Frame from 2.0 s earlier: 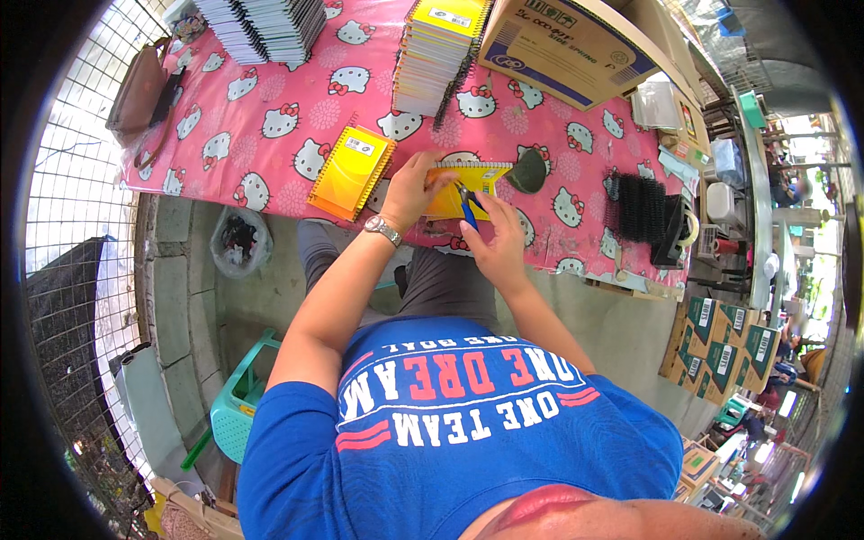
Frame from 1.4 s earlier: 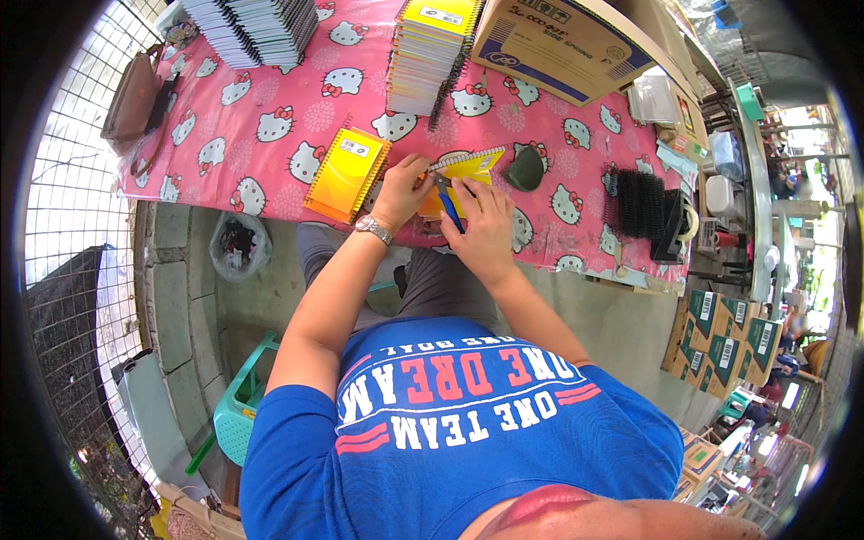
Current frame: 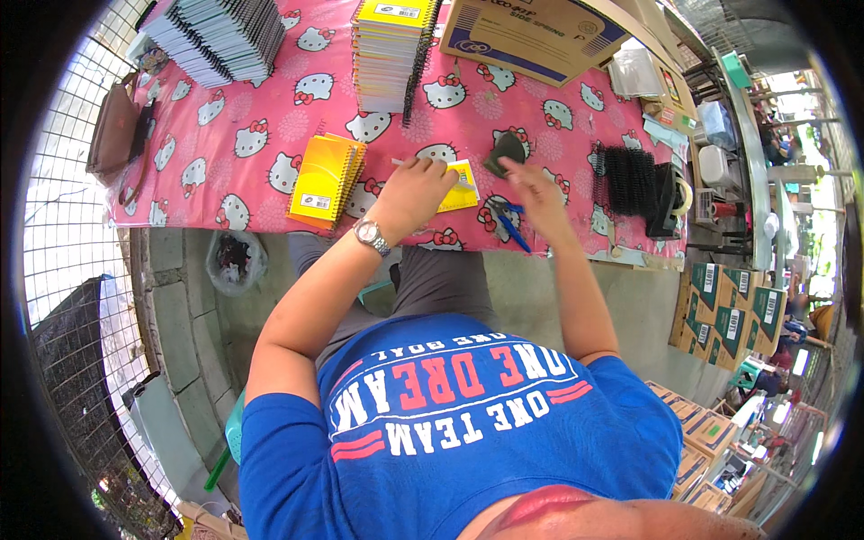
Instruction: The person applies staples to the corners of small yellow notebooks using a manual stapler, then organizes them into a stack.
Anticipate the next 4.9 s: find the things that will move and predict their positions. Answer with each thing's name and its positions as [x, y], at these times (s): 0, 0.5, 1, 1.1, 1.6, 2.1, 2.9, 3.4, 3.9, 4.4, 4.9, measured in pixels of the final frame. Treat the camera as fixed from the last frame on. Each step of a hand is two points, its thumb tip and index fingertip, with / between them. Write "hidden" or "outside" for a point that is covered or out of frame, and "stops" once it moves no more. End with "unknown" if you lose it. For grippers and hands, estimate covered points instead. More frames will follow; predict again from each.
blue-handled pliers: [508, 220] [508, 220] [508, 220] [508, 220] [508, 220] [508, 220] [508, 220] [508, 220] [514, 226] [437, 200] [431, 213]
dark green half-round tool: [506, 153] [506, 153] [506, 153] [506, 153] [506, 158] [495, 175] [479, 178] [468, 168] [520, 150] stops
small yellow notebook: [445, 186] [447, 185] [441, 183] [442, 183] [445, 178] [435, 186] [432, 188] [432, 177] [438, 172] [446, 172] [444, 160]
black spiral binding coil: hidden [489, 185] [492, 189] [494, 192] [489, 208] [479, 212] [462, 195] [449, 175] [449, 159] stops
left hand: [441, 194]/[448, 182] [458, 183]/[458, 172] [461, 188]/[472, 174] [468, 191]/[478, 177] [465, 197]/[466, 179] [449, 203]/[445, 183] [454, 205]/[449, 178] [431, 178]/[432, 156] [422, 171]/[418, 159] [423, 171]/[420, 152] [414, 175]/[417, 158]
right hand: [520, 179]/[512, 166] [488, 187]/[484, 172] [487, 195]/[486, 179] [493, 188]/[493, 167] [502, 171]/[501, 148] [504, 192]/[506, 183] [489, 205]/[466, 178] [477, 176]/[453, 153] [511, 207]/[535, 174] [439, 224]/[451, 182] [439, 213]/[429, 197]

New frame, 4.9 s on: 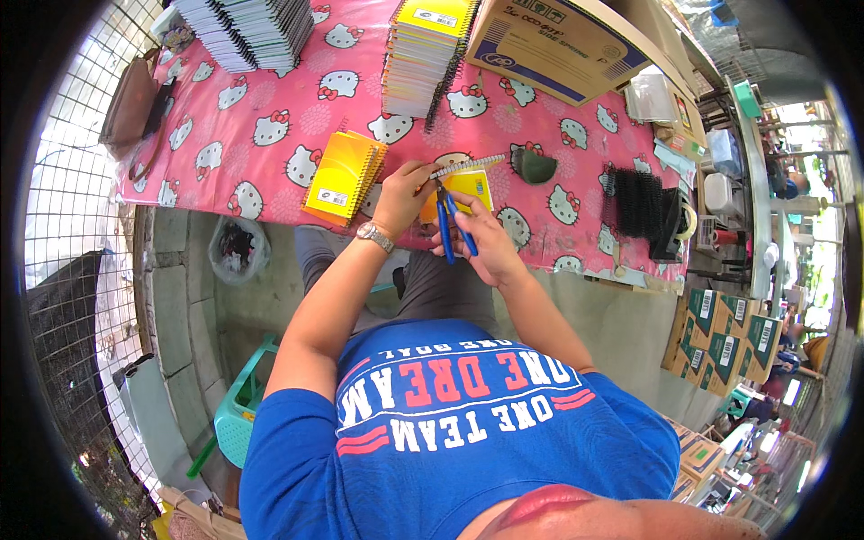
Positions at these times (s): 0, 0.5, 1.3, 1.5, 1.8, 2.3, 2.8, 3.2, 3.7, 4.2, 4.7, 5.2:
blue-handled pliers: [450, 219] [535, 234] stops
dark green half-round tool: [536, 166] [536, 166] [536, 166] [536, 166] [536, 166] [536, 166] [536, 166] [536, 166] [524, 209] [517, 221] [524, 200] [513, 204]
small yellow notebook: [466, 169] [339, 168] stops
small yellow notebook: [462, 196] [462, 196] [465, 237] [471, 224] [480, 204] [476, 195] [473, 200] [472, 199] [473, 203] [480, 216] [487, 215] [488, 216]
black spiral binding coil: [468, 163] [318, 160] stops
black spiral binding coil: hidden hidden hidden hidden [524, 218] [520, 218] [519, 222] [518, 229] [521, 248] [505, 234] [501, 215] [494, 211]
left hand: [431, 181]/[436, 164] [318, 186]/[304, 176] [475, 264]/[497, 247] [485, 240]/[494, 231] [492, 210]/[493, 202] [494, 209]/[496, 200] [496, 216]/[500, 204] [491, 217]/[497, 210] [484, 220]/[477, 202] [480, 221]/[479, 200] [472, 209]/[473, 190] [471, 208]/[475, 190]
right hand: [454, 220]/[444, 204] [592, 200]/[607, 196] [586, 203]/[592, 189] [566, 220]/[549, 213] [524, 240]/[524, 214] [529, 222]/[524, 211] [519, 221]/[516, 204] [517, 213]/[518, 199] [522, 216]/[511, 188] [528, 235]/[512, 210] [533, 220]/[507, 194] [526, 215]/[503, 187]

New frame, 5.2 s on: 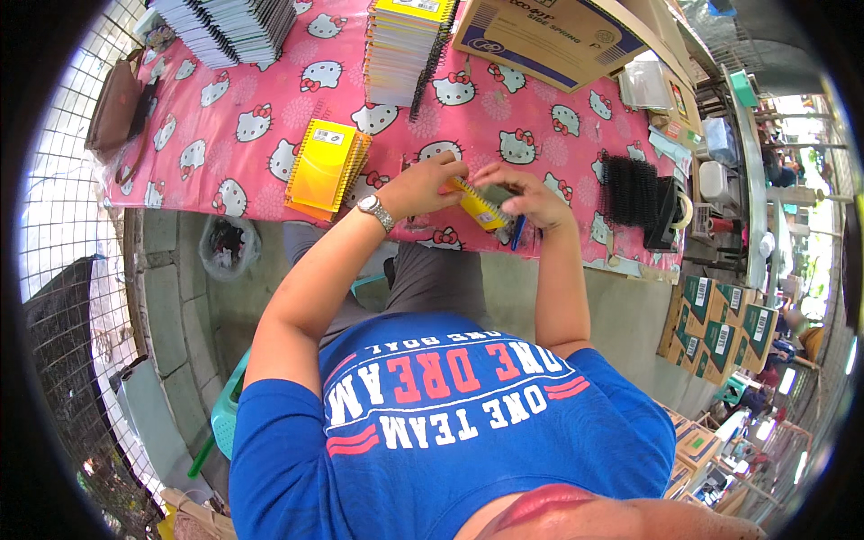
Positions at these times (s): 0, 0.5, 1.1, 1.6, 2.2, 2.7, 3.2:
blue-handled pliers: [518, 228] [518, 228] [527, 235] [451, 223] [525, 214] stops
dark green half-round tool: [501, 194] [496, 180] [534, 163] stops
small yellow notebook: [477, 207] [473, 206] [481, 188] [475, 182] [326, 184] [338, 168] outside
short stack of yellow spiral notebooks: [327, 170] [327, 170] [327, 170] [327, 170] [327, 170] [332, 174] outside
black spiral binding coil: [483, 200] [479, 196] [481, 177] [475, 170] hidden hidden hidden
left hand: [459, 198]/[463, 179] [456, 192]/[460, 174] [454, 185]/[452, 170] [437, 185]/[445, 167] [323, 145]/[337, 127] [315, 153]/[313, 145] unknown
right hand: [515, 204]/[491, 176] [501, 198]/[477, 175] [508, 240]/[540, 219] [450, 229]/[455, 205] [475, 190]/[487, 162] [345, 168]/[339, 163] outside

